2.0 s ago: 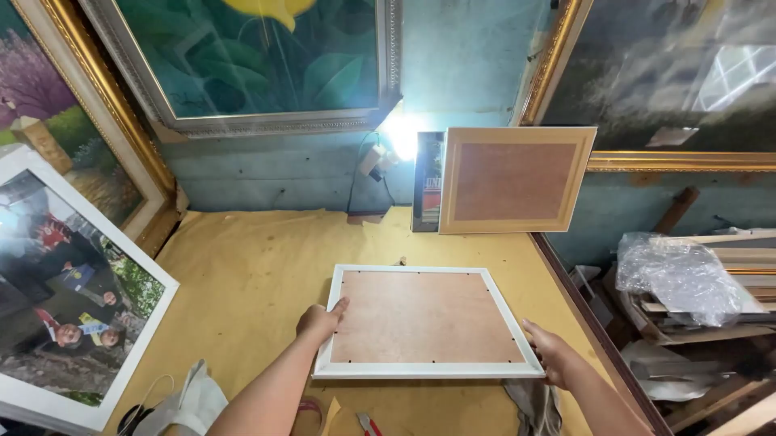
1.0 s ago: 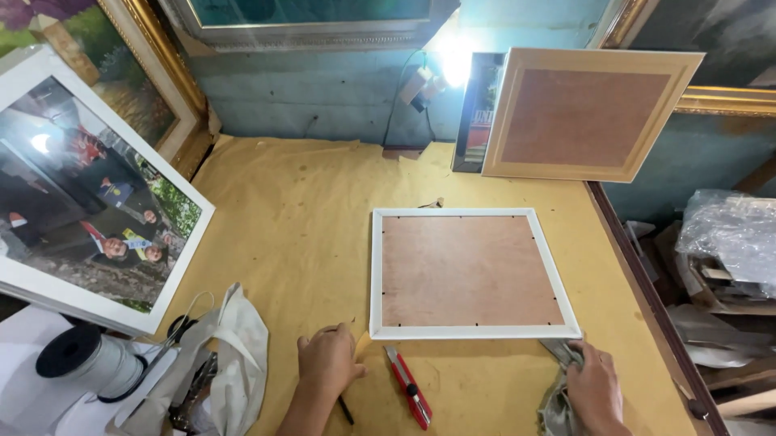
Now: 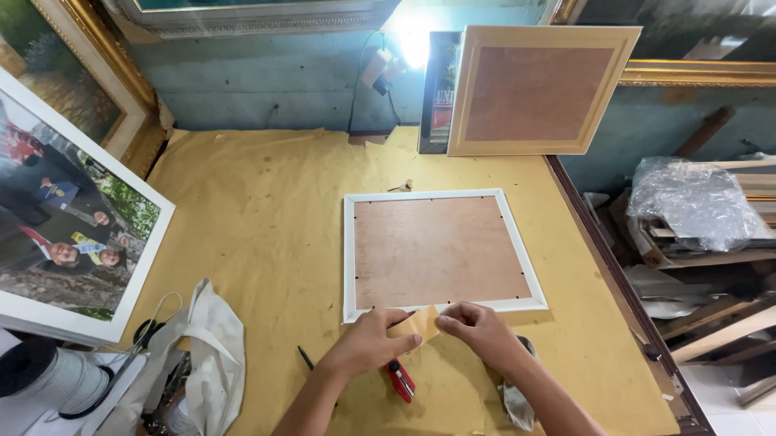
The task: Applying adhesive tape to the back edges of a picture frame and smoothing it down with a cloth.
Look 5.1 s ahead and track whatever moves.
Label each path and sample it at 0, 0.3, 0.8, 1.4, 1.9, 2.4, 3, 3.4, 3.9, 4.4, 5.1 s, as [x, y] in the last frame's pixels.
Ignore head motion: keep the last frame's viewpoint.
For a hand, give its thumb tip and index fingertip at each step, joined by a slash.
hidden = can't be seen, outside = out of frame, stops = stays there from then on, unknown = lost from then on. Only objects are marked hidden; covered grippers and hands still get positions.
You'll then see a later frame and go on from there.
roll of tan adhesive tape: [403, 333] [402, 338] [356, 309] [331, 313] [344, 320] stops
left hand: [417, 338]/[421, 338] [419, 337]/[409, 336] [371, 294]/[355, 297] [365, 304]/[343, 302] [378, 312]/[354, 307] [387, 321]/[353, 303] [381, 314]/[352, 302] [382, 313]/[350, 300] [382, 310]/[353, 302] [381, 310]/[349, 299] [382, 319]/[353, 301]
right hand: [438, 319]/[442, 330] [445, 323]/[458, 333] [517, 289]/[518, 296] [536, 294]/[540, 297] [545, 291]/[548, 293] [546, 298]/[550, 300] [550, 294]/[553, 302] [551, 295]/[555, 303] [548, 297]/[555, 304] [549, 293]/[565, 290] [525, 311]/[533, 308]

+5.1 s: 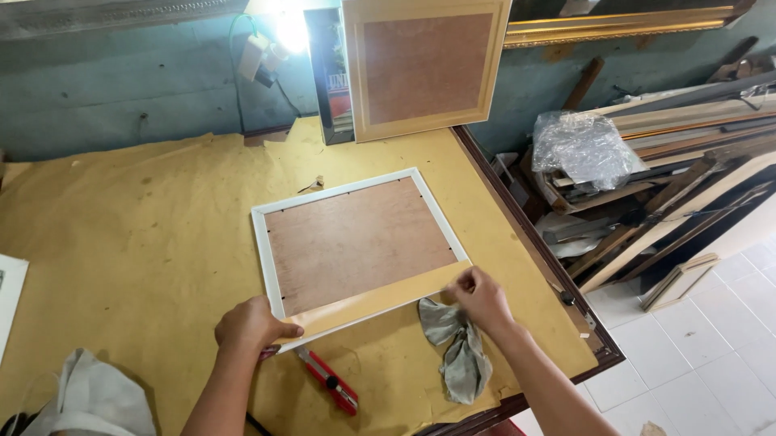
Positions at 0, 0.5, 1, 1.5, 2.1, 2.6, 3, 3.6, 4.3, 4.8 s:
grey cloth: [460, 349] [461, 365] [456, 364] [467, 337] [426, 362] [462, 338] [493, 329] [480, 328] [499, 308] [438, 330]
right hand: [449, 292]/[457, 286] [444, 322]/[438, 311] [442, 322]/[438, 310] [473, 286]/[470, 268] [357, 347]/[346, 320] [448, 306]/[433, 283] [443, 298]/[431, 281] [467, 293]/[452, 277] [465, 285]/[450, 269] [367, 323]/[361, 303]

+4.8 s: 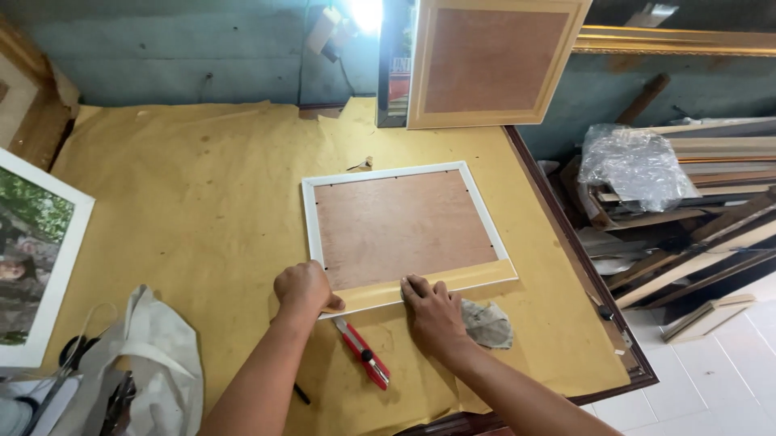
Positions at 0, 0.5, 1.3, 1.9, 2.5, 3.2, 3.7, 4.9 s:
grey cloth: [478, 321] [437, 324] [442, 333] [407, 324] [405, 324] [398, 321] [401, 323] [524, 335]
left hand: [342, 307]/[314, 283] [338, 308]/[311, 280] [319, 296]/[303, 295] [313, 292]/[300, 288] [307, 290]/[299, 289] [305, 292]/[305, 295] [300, 295]/[306, 296] [311, 306]/[307, 292]
right hand: [408, 304]/[403, 284] [367, 320]/[355, 296] [377, 317]/[363, 297] [336, 328]/[320, 305] [337, 343]/[320, 306] [325, 319]/[310, 304] [325, 327]/[311, 309] [515, 285]/[496, 267]

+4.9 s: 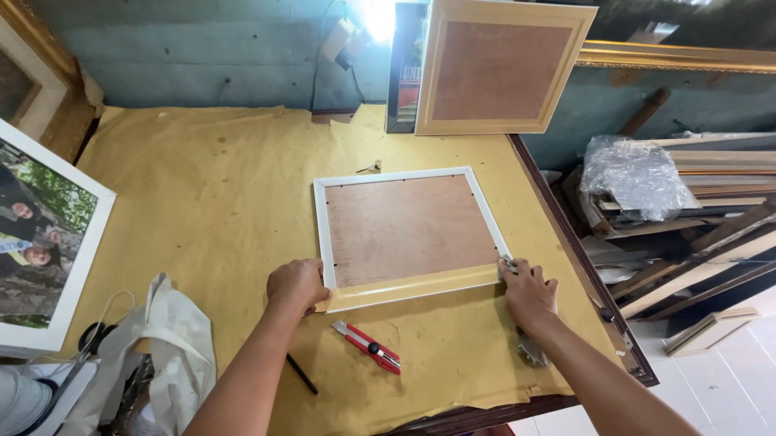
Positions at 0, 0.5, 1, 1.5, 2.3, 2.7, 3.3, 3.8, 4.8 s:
grey cloth: [527, 333] [501, 321] [421, 318] [413, 317] [444, 320] [483, 326] [523, 327] [459, 309] [471, 340]
left hand: [323, 298]/[319, 286] [322, 297]/[317, 288] [313, 289]/[314, 286] [302, 290]/[312, 279] [306, 292]/[317, 290] [308, 295]/[319, 286] [317, 304]/[322, 287] [314, 301]/[321, 287] [314, 277]/[319, 277]
right hand: [519, 284]/[501, 267] [430, 303]/[426, 280] [346, 324]/[333, 306] [340, 333]/[315, 312] [366, 316]/[353, 308] [418, 298]/[408, 291] [513, 290]/[501, 266] [390, 305]/[378, 286] [399, 325]/[413, 294]

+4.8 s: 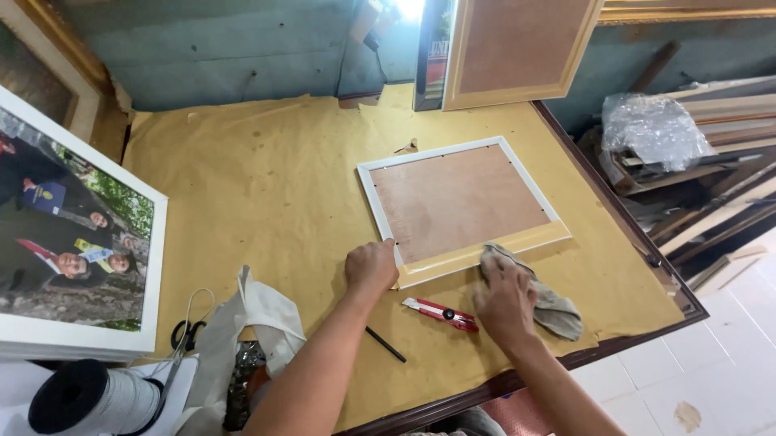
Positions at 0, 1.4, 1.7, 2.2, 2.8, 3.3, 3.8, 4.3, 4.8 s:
roll of tan adhesive tape: [388, 285] [384, 282] [384, 282] [385, 283] [385, 284] [374, 293] [361, 303] [347, 314] [346, 314]
grey cloth: [537, 298] [532, 293] [532, 293] [532, 293] [532, 293] [532, 293] [532, 293] [529, 286] [502, 279]
red utility knife: [441, 315] [403, 285] [402, 285] [406, 299] [411, 313] [439, 269] [444, 282] [463, 307] [463, 307]
left hand: [390, 254]/[390, 254] [378, 263]/[393, 244] [378, 264]/[392, 245] [375, 266]/[391, 246] [377, 265]/[391, 247] [392, 273]/[396, 247] [386, 302]/[377, 269] [372, 301]/[371, 258] [422, 311]/[412, 282]
right hand: [477, 290]/[483, 260] [397, 302]/[409, 304] [398, 302]/[410, 305] [402, 315]/[415, 319] [406, 331]/[418, 332] [437, 287]/[440, 271] [451, 295]/[449, 284] [504, 275]/[500, 250] [444, 287]/[423, 273]

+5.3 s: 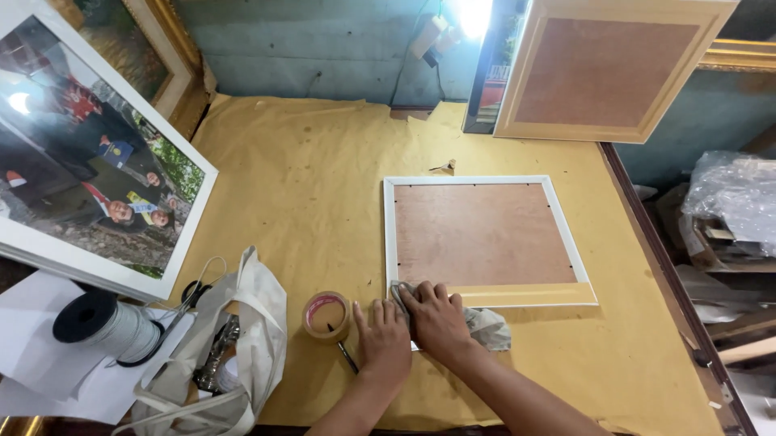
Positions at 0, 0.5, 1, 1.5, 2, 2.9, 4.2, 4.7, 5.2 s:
white picture frame with brown backing: [480, 235] [480, 235] [480, 235] [479, 239] [482, 243] [471, 139] [489, 242] stops
grey cloth: [475, 326] [569, 334] [611, 385] [622, 357] stops
left hand: [403, 337]/[397, 304] [407, 337]/[399, 310] [405, 334]/[396, 301] [413, 272]/[380, 254] [407, 245]/[387, 252] [559, 84]/[586, 80] [402, 257]/[392, 265] [406, 262]/[386, 250] [339, 339]/[347, 336]
right hand: [411, 315]/[401, 286] [567, 312]/[569, 283] [601, 349]/[593, 317] [567, 256]/[581, 254] [587, 233]/[580, 250] [568, 154]/[608, 94] [575, 240]/[570, 255] [566, 238]/[573, 235] [499, 276]/[482, 272]

